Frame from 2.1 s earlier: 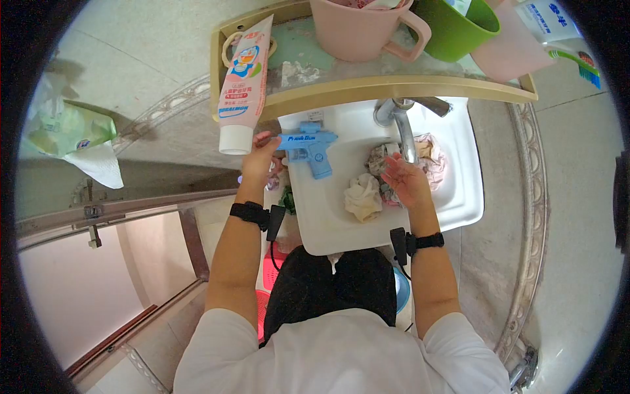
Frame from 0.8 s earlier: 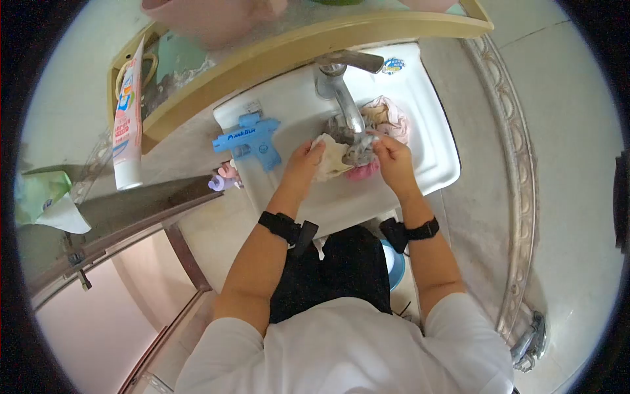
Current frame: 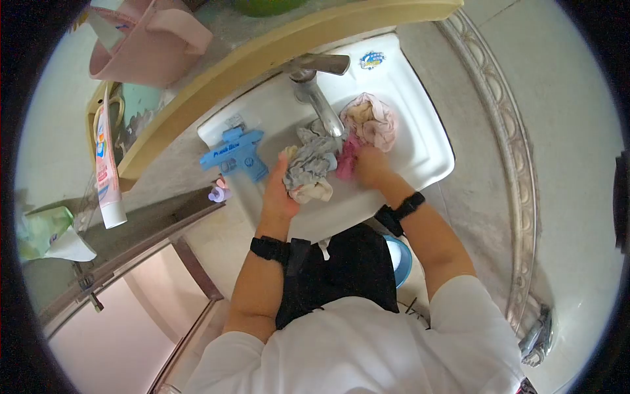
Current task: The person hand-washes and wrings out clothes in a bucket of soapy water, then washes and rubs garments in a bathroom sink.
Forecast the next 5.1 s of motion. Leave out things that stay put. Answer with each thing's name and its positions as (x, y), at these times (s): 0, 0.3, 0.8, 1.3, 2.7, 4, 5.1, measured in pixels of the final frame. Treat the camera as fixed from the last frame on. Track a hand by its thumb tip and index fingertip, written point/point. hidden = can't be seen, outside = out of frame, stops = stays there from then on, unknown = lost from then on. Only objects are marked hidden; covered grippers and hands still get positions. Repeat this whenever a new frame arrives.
bright pink garment: (348, 158) (358, 148) (347, 150) (342, 154) (344, 145) (359, 146) (357, 148)
cream garment: (309, 188) (313, 164) hidden hidden (327, 162) (339, 162) hidden
grey garment: (313, 161) (317, 146) (313, 137) (313, 137) (313, 137) (313, 137) (327, 157)
left hand: (290, 158)/(300, 146) (320, 171)/(315, 154) (330, 146)/(320, 126) (320, 138)/(330, 134) (324, 162)/(326, 150) (329, 146)/(342, 140) (318, 144)/(323, 143)
right hand: (361, 163)/(363, 159) (367, 134)/(360, 133) (359, 127)/(349, 128) (357, 130)/(352, 128) (343, 157)/(340, 146) (345, 164)/(353, 145) (333, 170)/(339, 151)

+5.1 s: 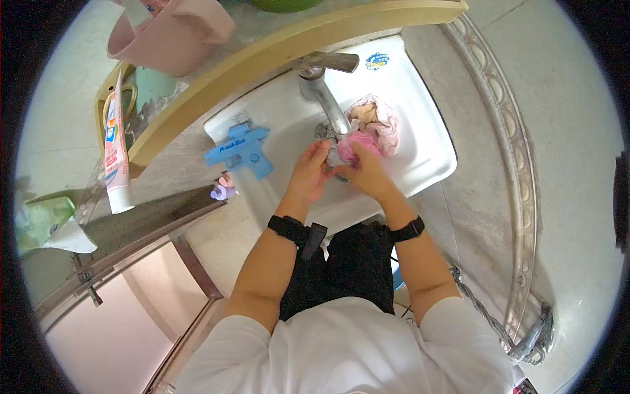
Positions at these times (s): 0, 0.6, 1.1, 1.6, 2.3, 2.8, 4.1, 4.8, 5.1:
bright pink garment: (361, 147) (404, 145) (390, 149) (373, 147) (355, 146) (336, 145) (352, 140) (354, 174) (339, 176)
cream garment: hidden (369, 169) (358, 166) (352, 162) (344, 165) (339, 167) (351, 164) (348, 196) (335, 206)
grey garment: (334, 154) (373, 144) (364, 143) (317, 139) stops
left hand: (325, 141)/(329, 140) (346, 163)/(338, 152) (331, 161)/(320, 155) (338, 145)/(346, 144) (328, 134)/(338, 136) (330, 142)/(331, 139) (334, 134)/(341, 130) (346, 162)/(341, 153) (317, 161)/(332, 163)
right hand: (338, 167)/(344, 148) (400, 132)/(401, 134) (384, 132)/(388, 137) (353, 162)/(356, 147) (319, 142)/(322, 147) (351, 146)/(345, 136) (374, 105)/(367, 66) (344, 144)/(342, 140) (336, 151)/(341, 144)

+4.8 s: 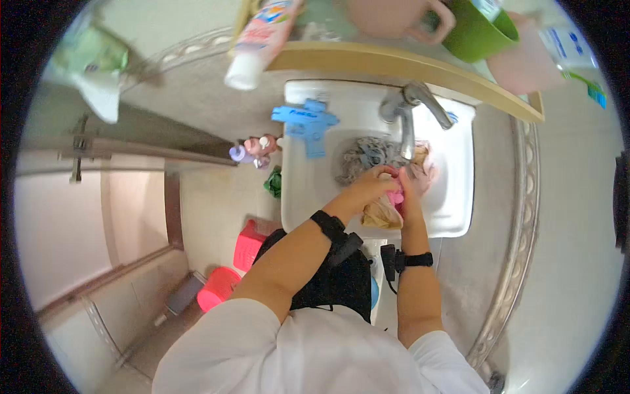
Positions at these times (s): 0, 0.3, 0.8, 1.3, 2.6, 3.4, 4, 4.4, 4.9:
bright pink garment: (396, 195) (386, 190) (383, 202) (371, 208) (237, 201) (266, 170) (229, 174) (230, 192) (366, 196)
cream garment: (381, 211) (369, 213) (362, 206) (356, 199) hidden hidden hidden hidden hidden
left hand: (401, 181)/(394, 173) (383, 167)/(387, 176) (387, 177)/(386, 188) (360, 223)/(370, 203) (228, 197)/(237, 193) (260, 167)/(270, 165) (220, 168)/(230, 164) (224, 184)/(241, 179) (359, 192)/(381, 190)
right hand: (400, 167)/(397, 164) (393, 169)/(397, 166) (392, 158)/(392, 165) (397, 189)/(381, 179) (291, 157)/(287, 160) (299, 143)/(298, 145) (255, 152)/(248, 158) (260, 197)/(243, 196) (361, 192)/(381, 174)

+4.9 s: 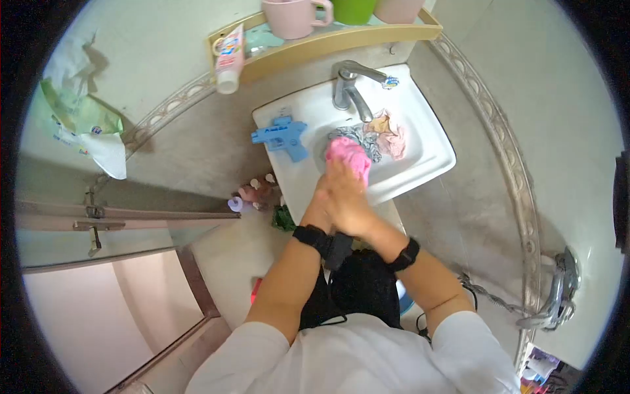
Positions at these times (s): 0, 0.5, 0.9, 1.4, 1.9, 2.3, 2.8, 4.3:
bright pink garment: (349, 160) (368, 187) (377, 169) (342, 160) (350, 156) (365, 169) (356, 157) (370, 159)
left hand: (342, 158)/(359, 150) (370, 158)/(379, 160) (382, 164)/(383, 158) (354, 138)/(362, 144) (344, 145)/(351, 148) (367, 152)/(367, 148) (348, 143)/(357, 145) (346, 141)/(347, 152)
right hand: (343, 157)/(353, 140) (368, 151)/(369, 135) (375, 150)/(372, 152) (337, 158)/(344, 154) (346, 142)/(348, 145) (364, 140)/(362, 146) (346, 135)/(351, 140) (377, 131)/(379, 137)

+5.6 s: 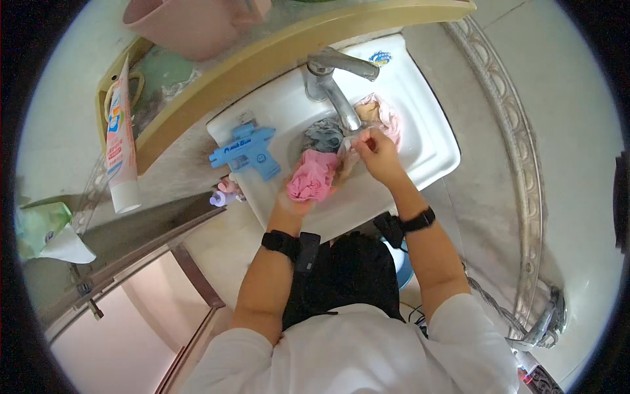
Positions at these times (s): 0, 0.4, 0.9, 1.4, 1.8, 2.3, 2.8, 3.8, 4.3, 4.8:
bright pink garment: (314, 175) (314, 182) (320, 173) (330, 155) (330, 165) (326, 157) (322, 147) (324, 155) (334, 165) (313, 184)
cream garment: (346, 160) (337, 164) (333, 170) (350, 169) (346, 173) (328, 175) (319, 182) (359, 176) (326, 175) (340, 176)
left hand: (295, 165)/(310, 155) (318, 164)/(333, 144) (319, 145)/(336, 147) (331, 152)/(334, 149) (334, 157)/(344, 160) (316, 155)/(328, 153) (330, 158)/(335, 150) (337, 165)/(330, 148) (311, 155)/(327, 149) (318, 154)/(327, 151)
right hand: (355, 146)/(360, 146) (362, 137)/(362, 133) (327, 173)/(333, 158) (354, 141)/(353, 136) (337, 136)/(347, 137) (319, 143)/(324, 146) (307, 160)/(316, 156) (368, 153)/(367, 157) (353, 179)/(350, 162) (368, 157)/(365, 158)

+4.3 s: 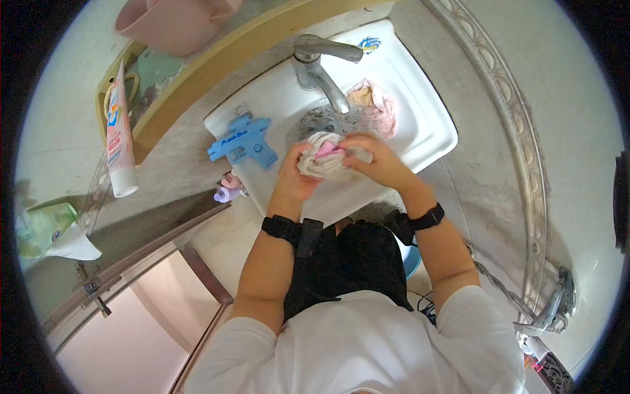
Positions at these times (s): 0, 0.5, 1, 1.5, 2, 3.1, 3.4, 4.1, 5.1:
bright pink garment: (328, 150) (308, 169) (298, 164) (302, 163) (305, 160) (319, 144) (339, 139) (339, 153) (341, 149)
cream garment: (320, 160) (335, 160) (327, 149) (367, 137) (350, 140) (344, 129) hidden hidden (349, 141)
left hand: (304, 140)/(320, 134) (311, 139)/(320, 136) (292, 135)/(296, 129) (316, 152)/(299, 143) (308, 147)/(313, 132) (315, 152)/(317, 123) (289, 138)/(283, 128) (332, 132)/(339, 129) (341, 155)/(341, 136)
right hand: (346, 161)/(342, 145) (361, 139)/(359, 141) (359, 155)/(362, 157) (384, 110)/(367, 105) (381, 125)/(372, 109) (341, 149)/(345, 142) (410, 108)/(398, 105) (331, 121)/(337, 125) (340, 160)/(336, 131)

